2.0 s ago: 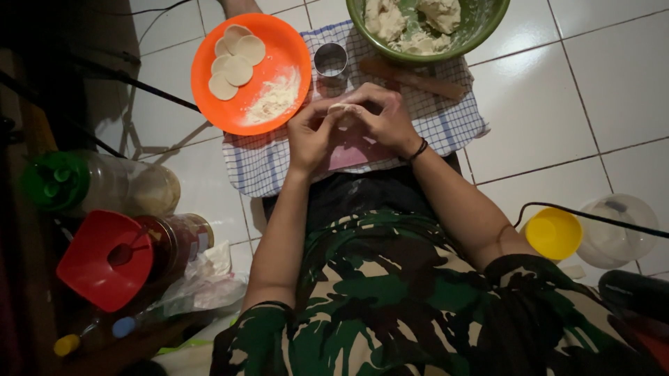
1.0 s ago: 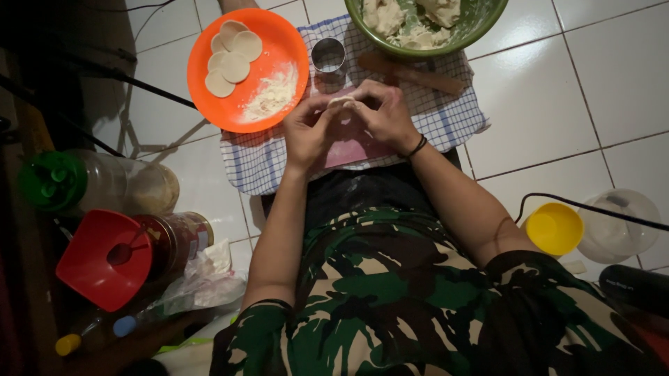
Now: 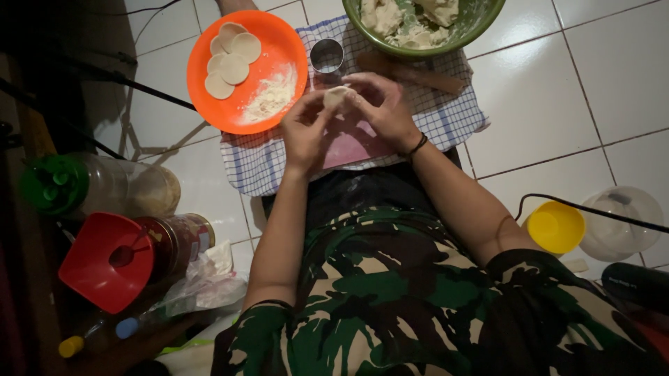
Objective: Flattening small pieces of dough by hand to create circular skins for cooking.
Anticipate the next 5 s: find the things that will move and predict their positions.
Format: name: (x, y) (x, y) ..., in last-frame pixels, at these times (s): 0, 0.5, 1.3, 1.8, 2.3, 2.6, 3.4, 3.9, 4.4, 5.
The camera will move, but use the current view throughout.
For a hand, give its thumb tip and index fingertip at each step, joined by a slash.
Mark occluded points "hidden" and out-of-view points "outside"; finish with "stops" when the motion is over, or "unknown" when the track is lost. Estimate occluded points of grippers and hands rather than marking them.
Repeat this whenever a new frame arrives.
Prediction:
left hand: (335, 103)/(326, 90) (340, 106)/(329, 92) (335, 101)/(330, 97) (326, 97)/(325, 95) (331, 99)/(322, 86) (329, 101)/(322, 85) (337, 99)/(335, 89) (340, 105)/(332, 95) (350, 107)/(341, 97) (334, 98)/(328, 83)
right hand: (343, 94)/(340, 81) (344, 99)/(342, 93) (337, 104)/(336, 101) (338, 105)/(337, 102) (340, 98)/(339, 90) (340, 98)/(341, 94) (340, 98)/(337, 90) (342, 98)/(341, 97) (344, 96)/(344, 97) (337, 97)/(336, 92)

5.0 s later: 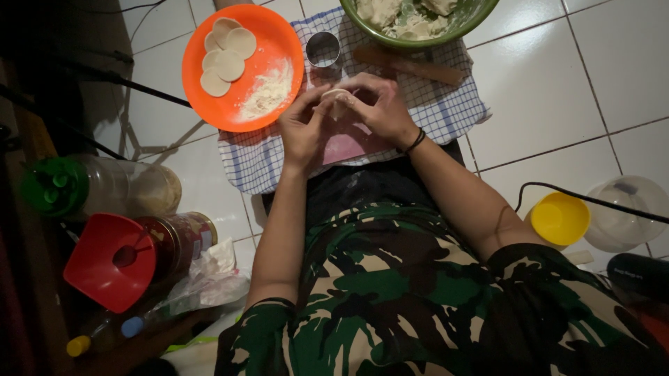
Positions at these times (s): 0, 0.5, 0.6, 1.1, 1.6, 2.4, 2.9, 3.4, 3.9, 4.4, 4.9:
left hand: (333, 98)/(327, 83) (328, 99)/(320, 85) (331, 98)/(323, 86) (336, 104)/(331, 88) (337, 107)/(331, 87) (344, 111)/(336, 89) (334, 104)/(329, 83) (337, 105)/(329, 80) (330, 101)/(323, 84) (342, 109)/(335, 86) (338, 106)/(334, 89)

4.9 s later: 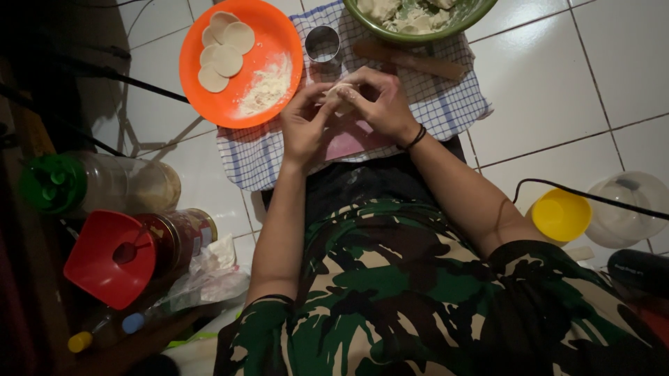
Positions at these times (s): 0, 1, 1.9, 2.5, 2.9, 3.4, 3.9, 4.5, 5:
left hand: (337, 104)/(333, 87) (337, 106)/(333, 88) (342, 109)/(337, 93) (334, 103)/(333, 92) (338, 104)/(339, 92) (338, 113)/(342, 98) (339, 111)/(341, 106) (336, 93)/(330, 89) (336, 98)/(334, 100)
right hand: (342, 94)/(339, 89) (342, 93)/(339, 90) (344, 95)/(340, 93) (345, 95)/(337, 90) (341, 95)/(336, 91) (339, 99)/(333, 94) (335, 108)/(327, 91) (336, 103)/(330, 76) (339, 111)/(326, 76)

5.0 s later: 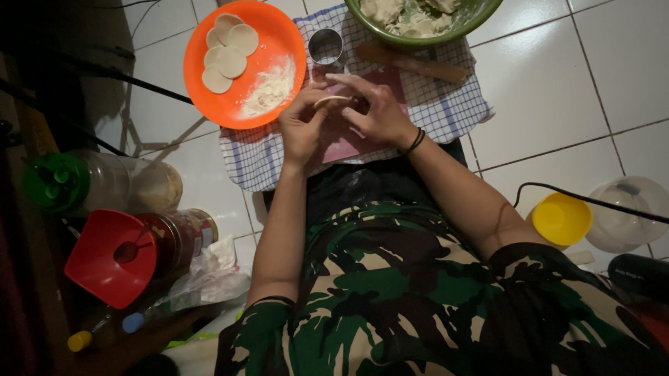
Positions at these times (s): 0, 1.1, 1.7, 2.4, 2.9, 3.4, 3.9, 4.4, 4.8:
left hand: (338, 99)/(336, 101) (333, 96)/(325, 88) (329, 95)/(325, 85) (331, 105)/(327, 82) (316, 98)/(326, 79) (338, 107)/(336, 80) (326, 101)/(322, 82) (332, 105)/(325, 81) (332, 104)/(325, 81)
right hand: (341, 112)/(328, 77) (340, 110)/(328, 74) (339, 112)/(328, 73) (339, 109)/(332, 65) (340, 113)/(332, 63) (344, 115)/(336, 63) (342, 103)/(340, 62) (348, 95)/(344, 70) (372, 100)/(368, 107)

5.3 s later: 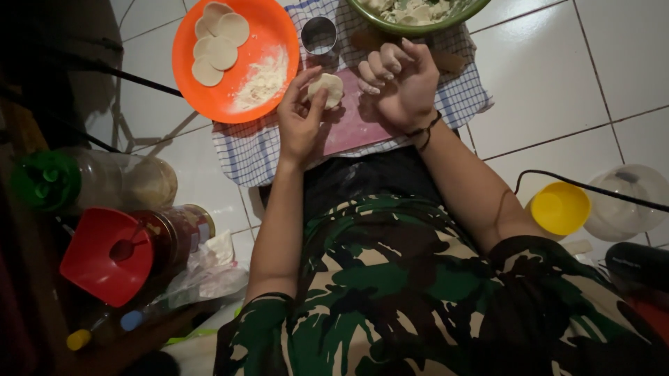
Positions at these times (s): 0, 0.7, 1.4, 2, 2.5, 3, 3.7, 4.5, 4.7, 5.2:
small flat dough disc: (325, 90) (326, 89) (326, 88) (329, 94) (330, 90) (333, 93) (323, 99) (250, 122) (252, 122) (259, 121)
left hand: (326, 93)/(320, 69) (326, 92)/(319, 68) (326, 92)/(319, 68) (329, 97)/(324, 73) (320, 94)/(320, 66) (320, 96)/(317, 67) (333, 100)/(324, 73) (249, 119)/(247, 106) (253, 118)/(250, 107) (258, 118)/(257, 108)
right hand: (407, 43)/(403, 73) (368, 72)/(389, 72) (361, 82)/(377, 78) outside (385, 18)/(387, 14) (337, 101)/(335, 89) (339, 103)/(332, 89) (280, 81)/(275, 68) (279, 90)/(285, 79) (271, 79)/(277, 71)

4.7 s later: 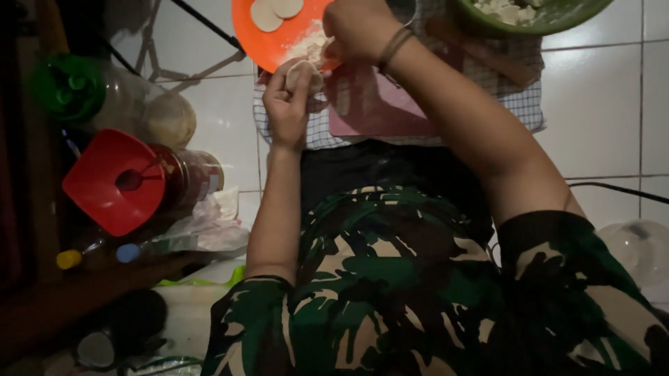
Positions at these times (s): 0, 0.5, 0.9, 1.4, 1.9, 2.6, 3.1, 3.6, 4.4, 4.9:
small flat dough disc: (304, 76) (311, 77) (313, 77) (317, 80) (319, 80) (318, 73) (328, 79) (330, 75) (304, 73) (302, 73)
left hand: (307, 73)/(305, 60) (312, 74)/(312, 62) (317, 74)/(316, 64) (321, 76)/(321, 67) (323, 76)/(322, 66) (322, 70)/(320, 58) (334, 74)/(334, 63) (339, 72)/(340, 62) (307, 68)/(307, 54) (304, 68)/(305, 53)
right hand: (333, 49)/(342, 38) (328, 35)/(337, 27) (332, 38)/(335, 39) (351, 37)/(353, 36) (367, 48)/(370, 46) (384, 49)/(392, 48) (392, 84)/(390, 79) (396, 68)/(394, 62) (401, 84)/(394, 77) (397, 86)/(395, 78)

